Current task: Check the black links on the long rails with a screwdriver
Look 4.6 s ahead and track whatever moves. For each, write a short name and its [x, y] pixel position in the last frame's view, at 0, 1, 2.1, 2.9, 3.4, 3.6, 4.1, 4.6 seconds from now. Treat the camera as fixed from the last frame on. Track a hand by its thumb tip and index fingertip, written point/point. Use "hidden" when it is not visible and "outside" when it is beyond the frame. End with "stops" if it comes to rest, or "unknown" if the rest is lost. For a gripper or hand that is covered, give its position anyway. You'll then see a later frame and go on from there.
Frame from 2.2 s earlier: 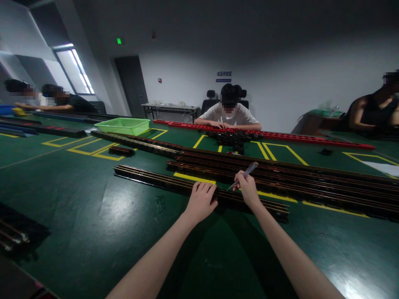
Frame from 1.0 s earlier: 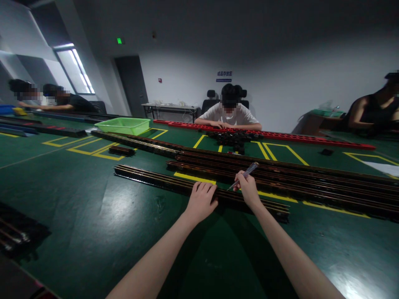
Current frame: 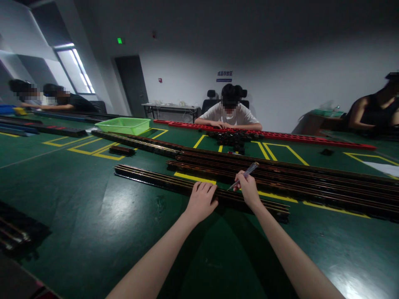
long black rail with links: [191, 189] [189, 188] [178, 184] stops

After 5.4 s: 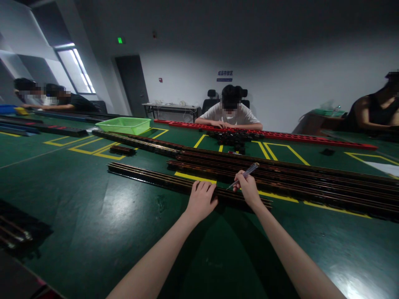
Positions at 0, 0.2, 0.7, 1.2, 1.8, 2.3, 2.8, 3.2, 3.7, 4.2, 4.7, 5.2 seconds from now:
long black rail with links: [178, 184] [178, 184] [177, 184] [167, 182] [168, 182] [168, 182] [169, 182] [168, 182] [169, 182] [169, 182] [168, 182] [163, 180]
left hand: [216, 196]/[216, 187] [216, 196]/[216, 187] [215, 195]/[216, 187] [207, 193]/[214, 186] [216, 195]/[218, 186] [217, 196]/[217, 187] [218, 196]/[217, 187] [217, 196]/[216, 187] [217, 197]/[217, 187] [217, 196]/[217, 187] [218, 196]/[215, 187] [213, 194]/[215, 187]

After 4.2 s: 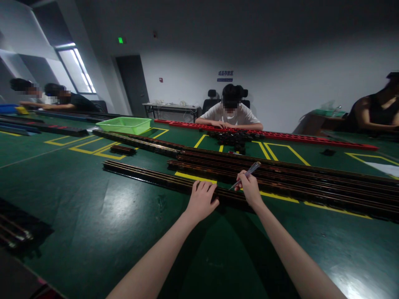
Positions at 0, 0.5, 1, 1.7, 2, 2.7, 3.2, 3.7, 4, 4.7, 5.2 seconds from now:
long black rail with links: [169, 182] [168, 182] [164, 180] [160, 178] stops
left hand: [217, 196]/[217, 187] [219, 196]/[216, 187] [214, 194]/[215, 187] [205, 192]/[214, 186] [210, 193]/[216, 187] [217, 196]/[217, 186] stops

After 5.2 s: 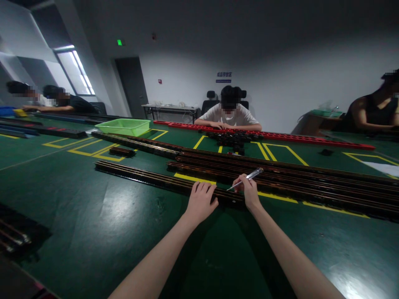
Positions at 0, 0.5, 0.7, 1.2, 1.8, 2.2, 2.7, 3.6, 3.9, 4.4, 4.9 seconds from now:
screwdriver with clear handle: [247, 179] [255, 181] [257, 181] [259, 181] [259, 180] [258, 180] [258, 180] [258, 181] [257, 181] [264, 180] [257, 180]
right hand: [238, 175]/[239, 183] [249, 176]/[247, 184] [251, 177]/[249, 185] [252, 177]/[250, 185] [252, 177]/[249, 185] [252, 177]/[250, 184] [251, 177]/[249, 184] [252, 177]/[250, 184] [251, 178]/[250, 184] [257, 176]/[256, 182] [248, 175]/[246, 180]

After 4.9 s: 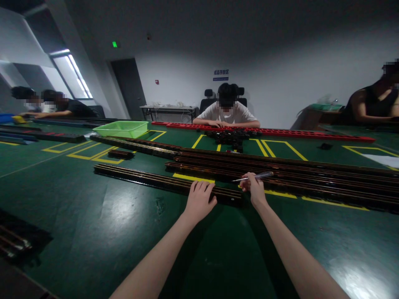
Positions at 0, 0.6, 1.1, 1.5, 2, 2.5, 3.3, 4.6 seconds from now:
screwdriver with clear handle: [255, 177] [238, 192] [229, 198] [279, 200] [248, 199] [284, 203] [304, 214] [276, 175]
long black rail with links: [158, 182] [155, 182] [156, 184] [192, 193] [215, 195] [244, 199] [258, 201] [246, 179]
left hand: [215, 195]/[214, 186] [212, 197]/[216, 187] [217, 203]/[220, 190] [200, 195]/[195, 184] [215, 195]/[207, 186] [232, 197]/[234, 187] [237, 201]/[235, 189] [227, 169]/[226, 162]
right hand: [246, 172]/[245, 178] [232, 186]/[229, 185] [228, 193]/[226, 193] [277, 196]/[276, 198] [246, 194]/[245, 195] [273, 199]/[279, 201] [295, 214]/[293, 208] [273, 176]/[270, 174]

